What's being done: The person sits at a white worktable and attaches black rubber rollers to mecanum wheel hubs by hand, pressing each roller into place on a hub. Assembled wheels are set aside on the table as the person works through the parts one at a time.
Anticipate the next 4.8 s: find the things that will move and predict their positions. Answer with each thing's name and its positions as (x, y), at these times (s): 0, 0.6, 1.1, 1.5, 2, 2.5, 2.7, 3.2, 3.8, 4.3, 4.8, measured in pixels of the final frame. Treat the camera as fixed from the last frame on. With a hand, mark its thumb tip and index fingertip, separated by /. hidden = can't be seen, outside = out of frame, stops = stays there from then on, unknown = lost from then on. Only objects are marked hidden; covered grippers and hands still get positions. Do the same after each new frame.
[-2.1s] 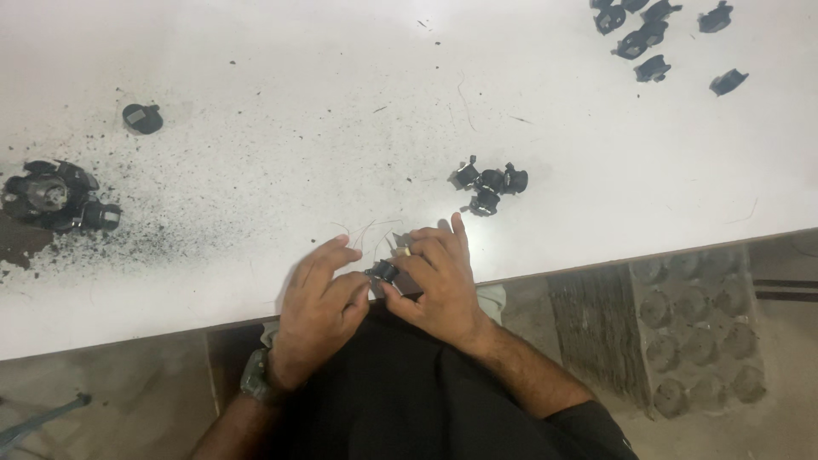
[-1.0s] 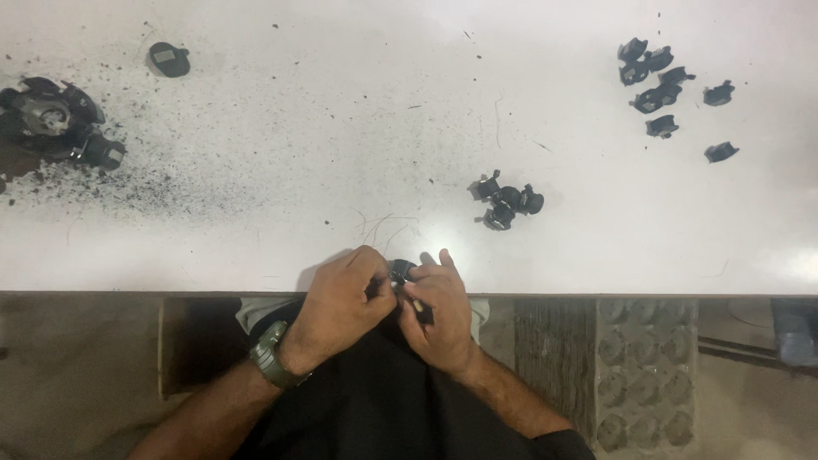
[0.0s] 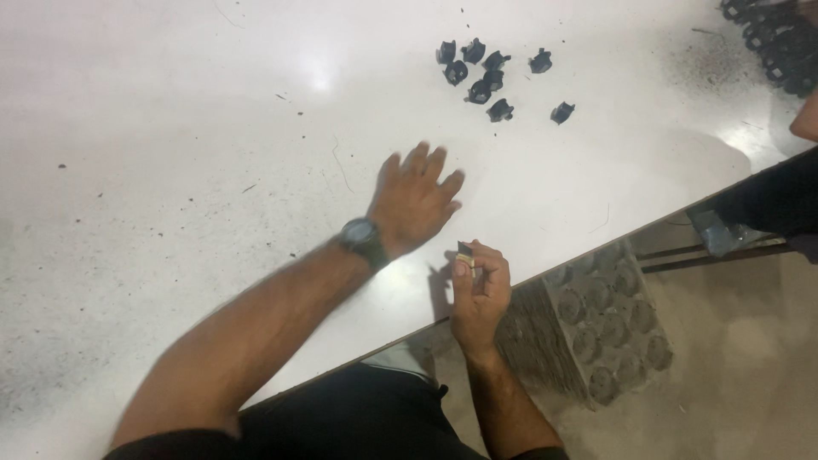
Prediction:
small blade cutter with taped handle: (465, 256) (459, 236) (303, 283) (315, 279) (313, 282) (319, 284) (321, 285) (286, 313) (288, 309) (294, 311) (322, 357)
small black roller: outside outside outside outside (53, 279) (161, 306) (200, 316) (234, 344) (285, 334) stops
small black roller: outside outside outside outside outside (251, 308) (243, 305) stops
left hand: (461, 204)/(464, 167) (248, 399)/(243, 336) outside outside outside (267, 319)/(248, 275) (198, 320)/(165, 300) (235, 359)/(222, 339) (263, 367)/(260, 341) (250, 420)/(232, 405) (276, 365)/(261, 355)
right hand: (461, 263)/(465, 259) (454, 243)/(458, 243) (304, 293)/(305, 284) (314, 289)/(319, 285) (312, 290)/(317, 288) (320, 293)/(321, 293) (323, 294)/(330, 292) (294, 347)/(280, 333) (289, 355)/(282, 325) (286, 357)/(290, 325) (314, 356)/(307, 347)

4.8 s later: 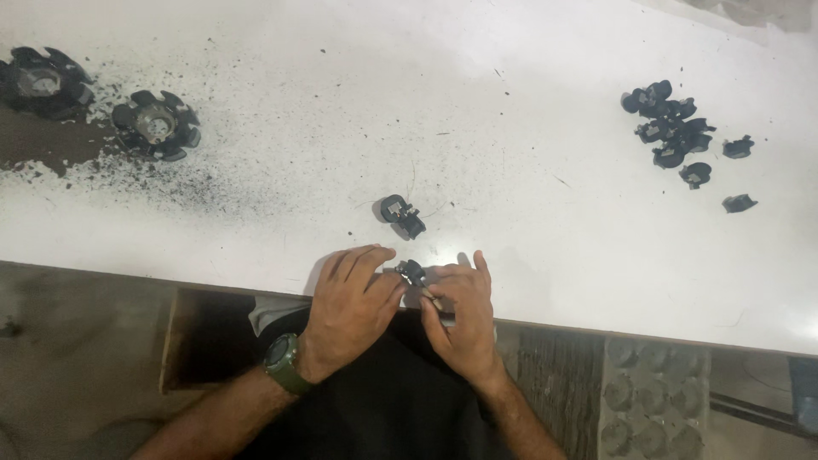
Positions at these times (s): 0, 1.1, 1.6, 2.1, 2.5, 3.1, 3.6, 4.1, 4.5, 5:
small blade cutter with taped handle: (437, 304) (427, 311) (427, 313) (427, 311) (424, 315) (438, 278) (423, 262) (417, 265) (435, 270) (419, 322)
left hand: (403, 289)/(397, 274) (393, 290)/(392, 283) (401, 302)/(400, 293) (393, 288)/(389, 282) (393, 289)/(393, 279) (390, 286)/(387, 251) (390, 286)/(390, 275) (392, 286)/(390, 275) (386, 285)/(376, 285) (388, 297)/(379, 294)
right hand: (427, 299)/(433, 289) (414, 302)/(421, 294) (413, 303)/(420, 295) (416, 302)/(423, 295) (413, 299)/(416, 298) (425, 287)/(430, 270) (400, 298)/(410, 271) (402, 300)/(410, 277) (421, 295)/(428, 281) (407, 311)/(411, 300)

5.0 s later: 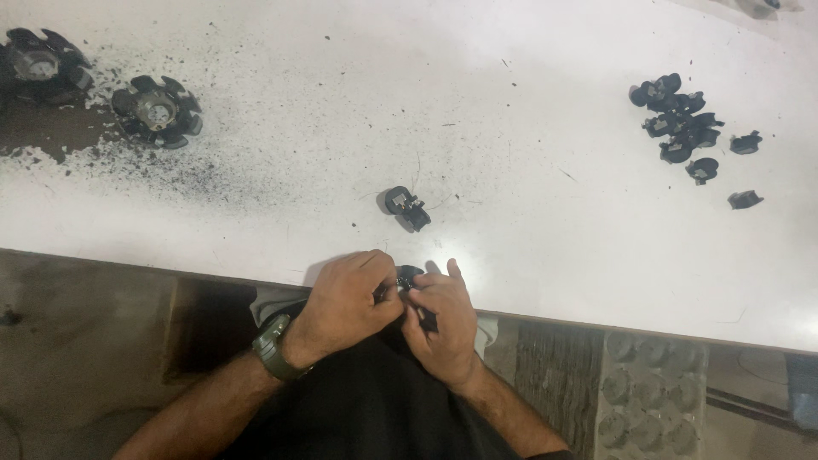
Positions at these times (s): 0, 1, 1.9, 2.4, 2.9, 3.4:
small blade cutter with taped handle: (423, 314) (474, 247) (432, 249) (417, 243) (423, 242) (423, 305)
small black roller: (408, 277) (461, 118) stops
small black roller: (399, 201) (400, 266) (400, 267) (392, 267) (399, 265) (399, 270)
left hand: (392, 289)/(382, 286) (403, 273)/(405, 254) (357, 291)/(340, 281) (376, 277)/(375, 267) (379, 317)/(367, 288) (385, 285)/(382, 270)
right hand: (411, 304)/(415, 292) (475, 265)/(465, 257) (412, 278)/(418, 259) (402, 259)/(409, 256) (414, 262)/(414, 256) (410, 295)/(417, 287)

